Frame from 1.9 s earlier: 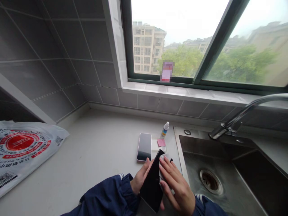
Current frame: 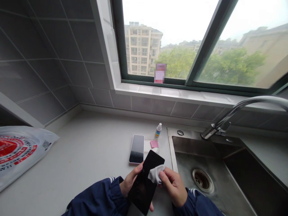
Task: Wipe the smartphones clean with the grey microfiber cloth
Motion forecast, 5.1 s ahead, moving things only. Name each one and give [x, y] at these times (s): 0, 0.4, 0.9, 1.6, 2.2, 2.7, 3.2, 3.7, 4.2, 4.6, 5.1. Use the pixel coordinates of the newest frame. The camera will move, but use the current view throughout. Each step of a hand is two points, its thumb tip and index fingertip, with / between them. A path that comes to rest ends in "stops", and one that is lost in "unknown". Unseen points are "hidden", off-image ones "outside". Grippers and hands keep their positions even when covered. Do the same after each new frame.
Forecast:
black smartphone with square corners: [146, 182] [146, 183] [147, 178] [145, 179] [145, 176] [145, 173] [150, 178] [148, 184] [144, 175] [143, 171] [148, 167]
grey microfiber cloth: [156, 175] [159, 173] [143, 186] [147, 181] [134, 194] [135, 191] [140, 186] [150, 171] [149, 177] [143, 186] [144, 186]
left hand: [143, 164]/[156, 163] [143, 167]/[155, 163] [142, 158]/[154, 164] [137, 156]/[155, 156] [135, 154]/[151, 157] [133, 156]/[149, 157] [135, 162]/[153, 164] [142, 169]/[158, 165] [140, 161]/[151, 155] [133, 155]/[151, 154] [134, 158]/[152, 156]
right hand: [160, 172]/[161, 183] [165, 170]/[166, 169] [145, 209]/[141, 185] [152, 191]/[147, 177] outside/[134, 191] [138, 211]/[132, 199] [143, 199]/[141, 179] [153, 183]/[152, 164] [155, 184]/[150, 170] [144, 202]/[141, 195] [146, 198]/[143, 195]

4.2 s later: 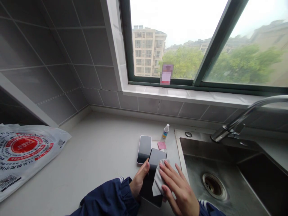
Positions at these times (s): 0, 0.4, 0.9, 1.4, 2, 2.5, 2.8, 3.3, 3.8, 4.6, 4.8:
black smartphone with square corners: [153, 176] [152, 171] [158, 168] [157, 167] [154, 164] [157, 166] [162, 160] [162, 156] [160, 154] [165, 152] [165, 152]
grey microfiber cloth: [158, 179] [153, 188] [154, 187] [156, 187] [172, 190] [172, 198] [177, 188] [178, 182] [174, 179] [175, 182] [176, 175]
left hand: [148, 162]/[160, 156] [142, 155]/[159, 155] [143, 158]/[161, 158] [140, 156]/[158, 154] [140, 153]/[153, 149] [145, 158]/[157, 153] [155, 167]/[154, 154] [157, 172]/[161, 193] [154, 179]/[163, 180] [147, 158]/[141, 145] [146, 156]/[137, 144]
right hand: [165, 187]/[159, 172] [154, 204]/[151, 196] [157, 199]/[154, 197] [160, 193]/[157, 196] [169, 171]/[165, 175] [165, 175]/[164, 184] [171, 168]/[171, 176] [172, 164]/[172, 172] [168, 161]/[169, 169] [170, 166]/[170, 159] [175, 163]/[174, 157]

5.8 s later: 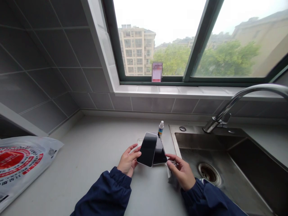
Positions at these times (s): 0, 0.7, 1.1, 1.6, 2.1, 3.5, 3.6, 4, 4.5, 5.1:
smartphone with pale pink rounded edges: [147, 149] [156, 166] [153, 168] [148, 163] [149, 165] [155, 176] [155, 176] [149, 167] [150, 165] [156, 172]
grey microfiber cloth: [171, 170] [171, 190] [169, 193] [171, 183] [169, 160] [159, 156] [156, 160] [146, 181] [147, 175] [153, 169]
left hand: [142, 152]/[137, 144] [148, 157]/[161, 160] [146, 155]/[162, 162] [141, 152]/[155, 154] [143, 153]/[158, 157] [149, 161]/[162, 162] [147, 160]/[161, 161] [138, 153]/[160, 162] [142, 155]/[162, 164] [146, 159]/[163, 163]
right hand: [167, 161]/[165, 155] [162, 168]/[154, 168] [159, 171]/[154, 177] [169, 176]/[160, 166] [172, 158]/[169, 151] [162, 175]/[158, 160] [160, 181]/[153, 166] [152, 201]/[145, 198] [153, 188]/[145, 179] [154, 187]/[148, 170]

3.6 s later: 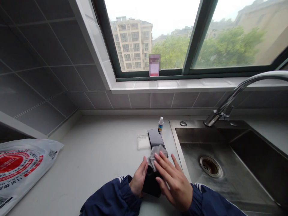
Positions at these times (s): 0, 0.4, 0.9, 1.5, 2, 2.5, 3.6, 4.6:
smartphone with pale pink rounded edges: [155, 174] [149, 165] [151, 163] [156, 170] [153, 165] [158, 174] [153, 172] [153, 169]
grey microfiber cloth: [157, 157] [147, 178] [148, 172] [153, 166] [148, 175] [158, 158] [153, 171] [148, 182]
left hand: [147, 157]/[161, 158] [138, 151]/[160, 159] [142, 152]/[163, 161] [146, 157]/[164, 160] [144, 152]/[162, 160] [154, 164]/[161, 158] [145, 153]/[162, 156] [142, 152]/[161, 158]
right hand: [160, 177]/[153, 163] [153, 198]/[146, 195] [154, 185]/[145, 176] [155, 184]/[148, 167] [153, 189]/[146, 179] [160, 178]/[155, 161] [156, 188]/[151, 174] [151, 206]/[147, 186]

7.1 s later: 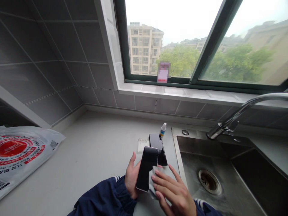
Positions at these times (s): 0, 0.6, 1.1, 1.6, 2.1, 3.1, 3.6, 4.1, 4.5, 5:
smartphone with pale pink rounded edges: [147, 169] [151, 180] [153, 185] [153, 186] [152, 185] [152, 184] [152, 185] [152, 186] [152, 185] [152, 183]
grey microfiber cloth: [154, 181] [160, 165] [156, 167] [160, 164] [156, 168] [154, 170] [154, 171] [158, 166] [156, 168] [161, 164]
left hand: [136, 153]/[156, 156] [144, 158]/[161, 158] [149, 167]/[163, 162] [148, 164]/[165, 166] [147, 164]/[163, 163] [147, 164]/[161, 162] [147, 165]/[159, 160] [147, 165]/[161, 162] [147, 164]/[162, 161] [144, 160]/[161, 160]
right hand: [160, 192]/[153, 187] [162, 180]/[161, 161] [156, 189]/[155, 166] [162, 178]/[160, 160] [158, 183]/[156, 164] [158, 185]/[153, 167] [158, 185]/[153, 168] [160, 183]/[157, 164] [160, 182]/[156, 165] [165, 177]/[161, 161]

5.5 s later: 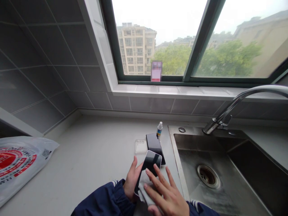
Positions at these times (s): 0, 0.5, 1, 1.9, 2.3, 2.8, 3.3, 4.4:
grey microfiber cloth: [145, 187] [152, 174] [142, 188] [156, 160] [145, 184] [148, 176] [145, 181] [159, 158]
right hand: [148, 207]/[144, 183] [154, 197]/[150, 174] outside/[138, 194] [157, 179]/[153, 160] [148, 214]/[141, 190] [150, 195]/[144, 180] [144, 207]/[139, 182] [160, 172]/[156, 161]

